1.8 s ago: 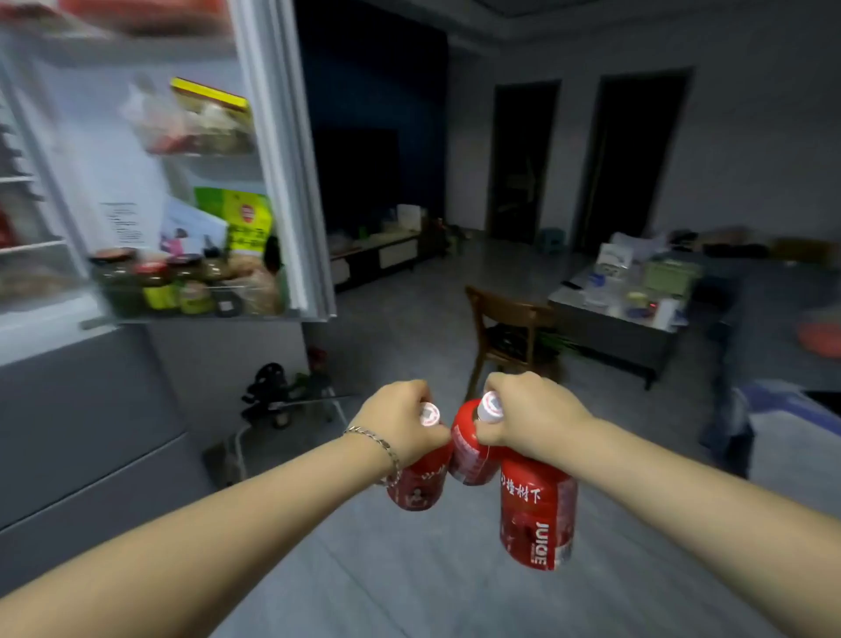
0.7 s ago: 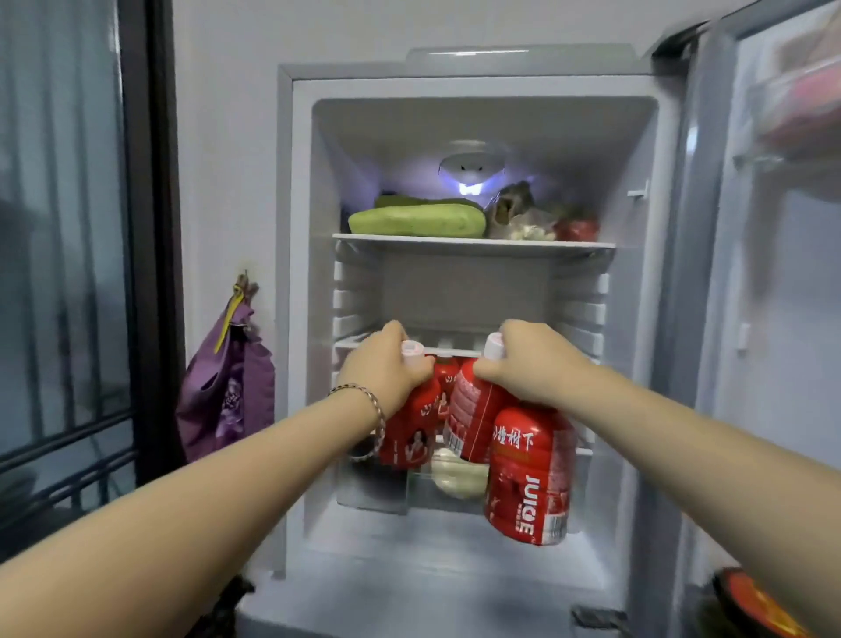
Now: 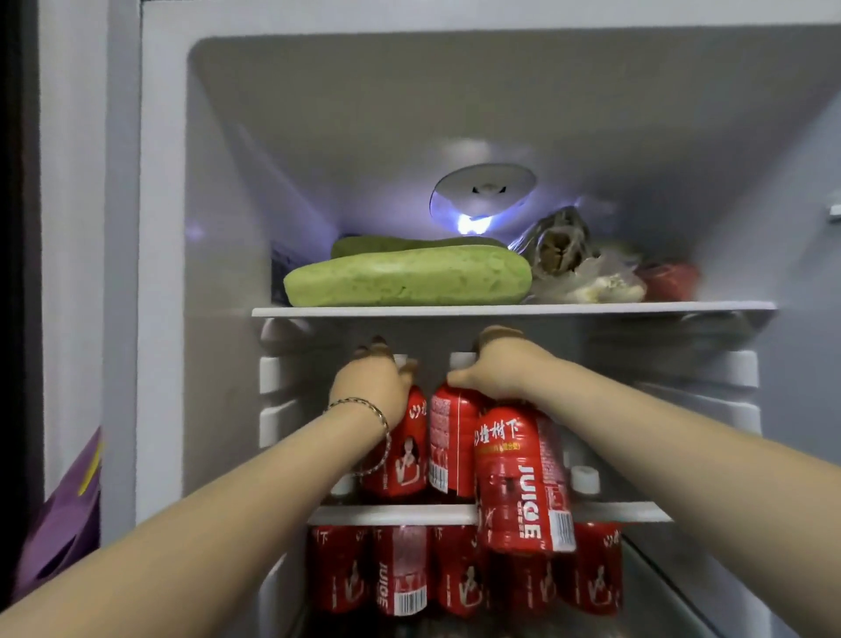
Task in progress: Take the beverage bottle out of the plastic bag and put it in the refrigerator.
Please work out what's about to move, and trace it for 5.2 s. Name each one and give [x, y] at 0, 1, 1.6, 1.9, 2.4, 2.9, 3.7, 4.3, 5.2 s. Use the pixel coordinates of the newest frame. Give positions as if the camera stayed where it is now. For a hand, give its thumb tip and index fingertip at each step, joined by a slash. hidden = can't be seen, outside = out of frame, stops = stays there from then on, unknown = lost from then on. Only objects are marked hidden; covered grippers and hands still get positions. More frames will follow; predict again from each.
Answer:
red juice bottle: [398, 443] [384, 413] [383, 411] [378, 410] [372, 389] [365, 381] [357, 388] [357, 388] hidden
red juice bottle: [455, 434] [462, 428] [463, 425] [456, 423] [431, 398] [413, 393] [397, 392] [397, 392] hidden
red juice bottle: [522, 474] [521, 451] [562, 430] [521, 432] [477, 387] [456, 381] [444, 388] [444, 388] hidden
left hand: [415, 359]/[393, 356] [486, 429]/[426, 380] [484, 431]/[422, 380] [478, 429]/[420, 380] [426, 423]/[405, 366] [382, 395]/[385, 362] [371, 440]/[384, 441] unknown
right hand: [441, 372]/[467, 376] [507, 353]/[520, 300] [519, 334]/[545, 328] [493, 358]/[525, 338] [440, 389]/[495, 353] [437, 411]/[474, 368] [451, 427]/[450, 434] unknown

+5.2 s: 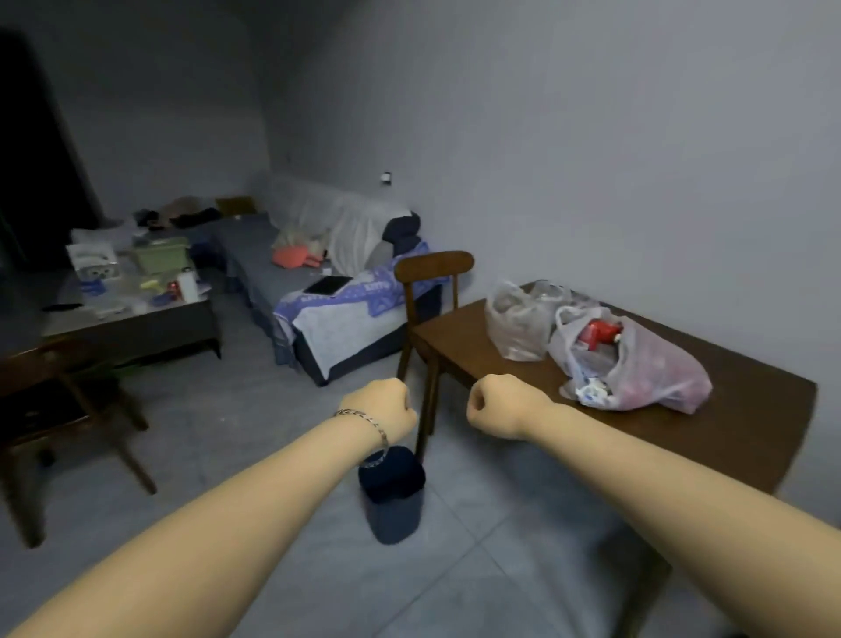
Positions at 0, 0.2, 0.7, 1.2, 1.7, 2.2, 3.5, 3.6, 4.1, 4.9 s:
red juice bottle: hidden hidden hidden hidden [636, 395] [623, 394] [614, 390] [615, 389] [628, 363] [475, 339]
red juice bottle: hidden hidden hidden hidden [641, 373] [641, 373] [650, 375] [651, 375] [620, 334] [452, 295]
white drink pouch: [593, 392] [593, 392] [593, 392] [593, 392] [604, 392] [592, 394] [562, 324] [562, 325] [565, 316] [385, 362]
left hand: [410, 406]/[403, 423] [494, 374]/[492, 386] [573, 348]/[572, 357] [590, 353]/[587, 360] [602, 377]/[596, 382] [604, 378]/[600, 384] [567, 320]/[571, 316] [568, 320]/[571, 316] [568, 313]/[572, 308] [377, 337]/[336, 316]
right hand: [472, 410]/[475, 423] [544, 377]/[539, 386] [631, 366]/[632, 371] [599, 380]/[597, 374] [660, 396]/[666, 399] [620, 403]/[620, 395] [618, 363]/[622, 367] [621, 362]/[623, 367] [621, 335]/[618, 332] [443, 302]/[436, 305]

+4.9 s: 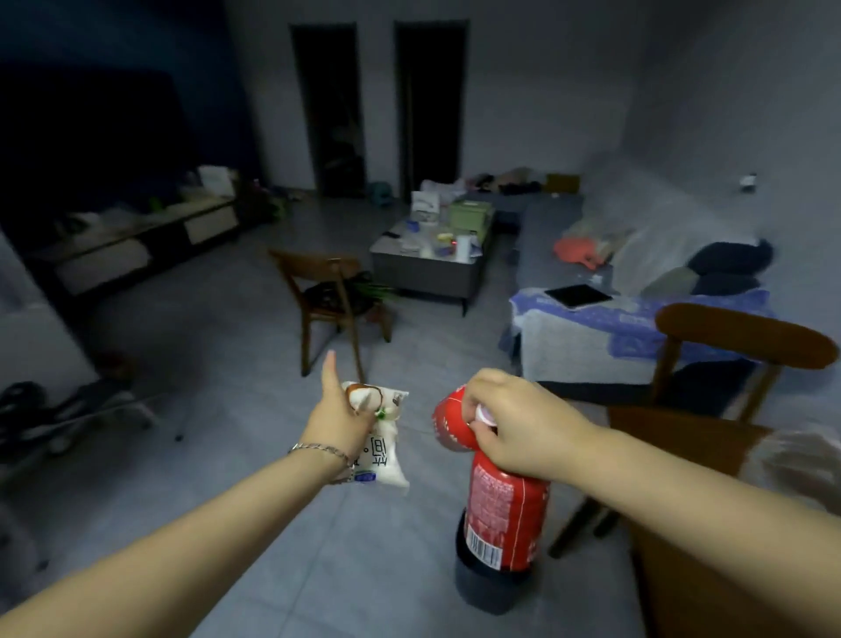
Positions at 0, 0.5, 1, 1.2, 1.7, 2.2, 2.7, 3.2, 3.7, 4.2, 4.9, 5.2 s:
red juice bottle: [506, 506] outside outside outside outside outside outside outside outside stops
red juice bottle: [456, 420] outside outside outside hidden hidden outside outside outside hidden hidden hidden
white drink pouch: [376, 437] outside outside outside hidden hidden hidden hidden hidden hidden outside outside
left hand: [371, 402]/[343, 348] outside outside outside unknown
right hand: [469, 414]/[460, 412] outside outside unknown

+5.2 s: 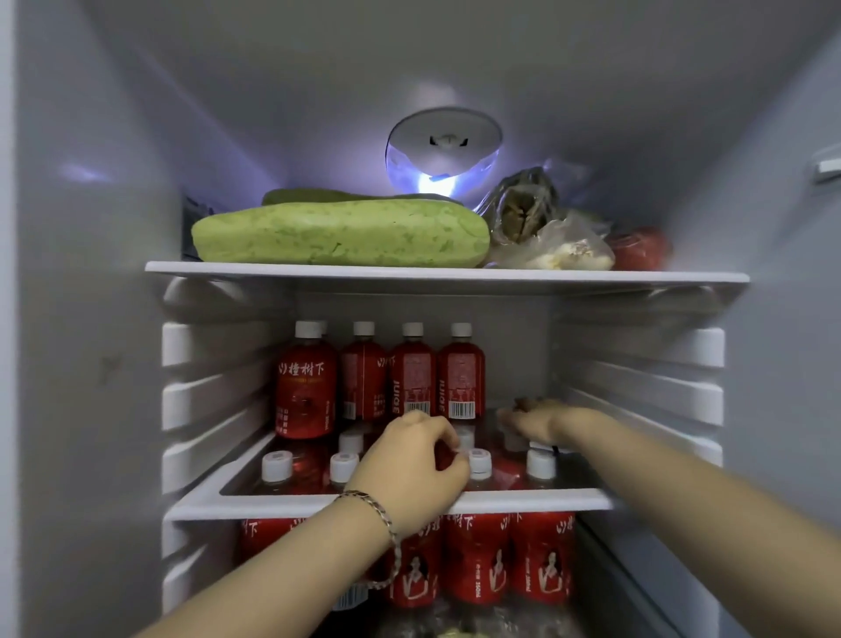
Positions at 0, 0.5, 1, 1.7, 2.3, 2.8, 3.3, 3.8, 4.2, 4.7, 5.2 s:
white drink pouch: [523, 431] [526, 425] [551, 468] hidden hidden hidden hidden hidden hidden hidden hidden
left hand: [470, 440]/[468, 433] [468, 446]/[457, 460] outside unknown
right hand: [491, 407]/[509, 399] [508, 394]/[511, 401] [710, 628]/outside unknown

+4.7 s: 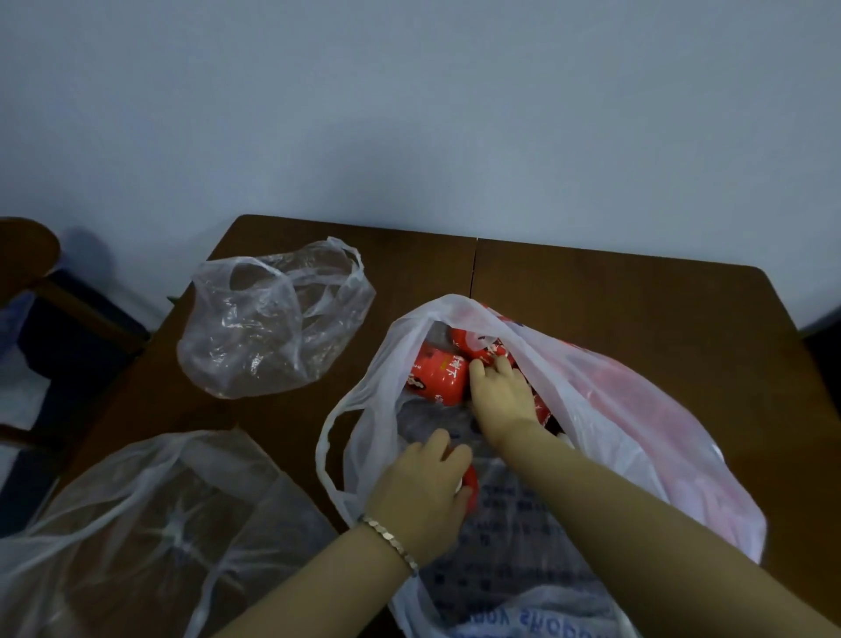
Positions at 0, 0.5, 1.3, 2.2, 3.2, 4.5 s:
red juice bottle: [465, 489] hidden hidden hidden outside hidden
red juice bottle: [440, 375] [506, 476] [520, 483] [521, 478] [559, 556] hidden
red juice bottle: hidden hidden hidden [603, 471] outside hidden
left hand: [477, 469]/[473, 446] [522, 498]/[485, 453] [531, 502]/[519, 469] [545, 484]/[526, 435] [602, 599]/[519, 545] unknown
right hand: [467, 401]/[468, 364] [497, 467]/[514, 446] [526, 485]/[515, 461] [557, 454]/[542, 425] [667, 630]/[694, 604] unknown

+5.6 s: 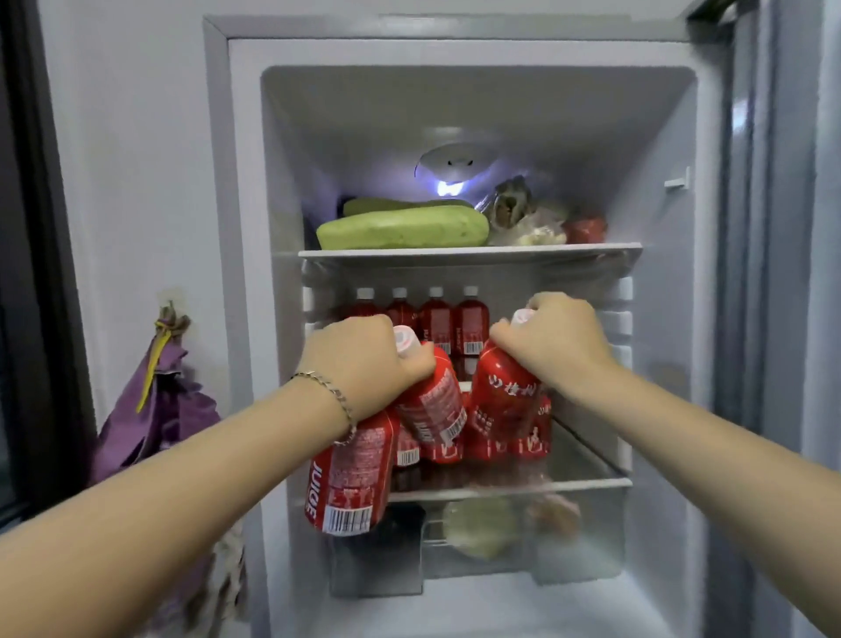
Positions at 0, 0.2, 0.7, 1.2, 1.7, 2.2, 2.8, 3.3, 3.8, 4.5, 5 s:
red juice bottle: [351, 471] [342, 405] [336, 387] [345, 382] [424, 343] [456, 334] [445, 323] [443, 316] hidden hidden hidden
red juice bottle: [428, 395] [406, 343] [390, 335] [394, 334] [477, 328] [491, 323] [481, 320] [479, 309] hidden hidden hidden
red juice bottle: [506, 385] [465, 331] [420, 330] [406, 317] [406, 317] [406, 317] [406, 317] [406, 317] hidden hidden hidden
left hand: [438, 336]/[391, 353] [414, 296]/[374, 307] [393, 294]/[362, 305] [398, 293]/[367, 302] [445, 255]/[429, 278] [483, 305]/[466, 279] [451, 353]/[452, 300] [495, 345]/[495, 343] unknown
right hand: [501, 320]/[519, 340] [465, 276]/[478, 293] [389, 329]/[433, 304] [388, 354]/[377, 300] [452, 337]/[484, 315] [459, 321]/[490, 284] [470, 346]/[478, 296] [519, 374]/[525, 388] unknown

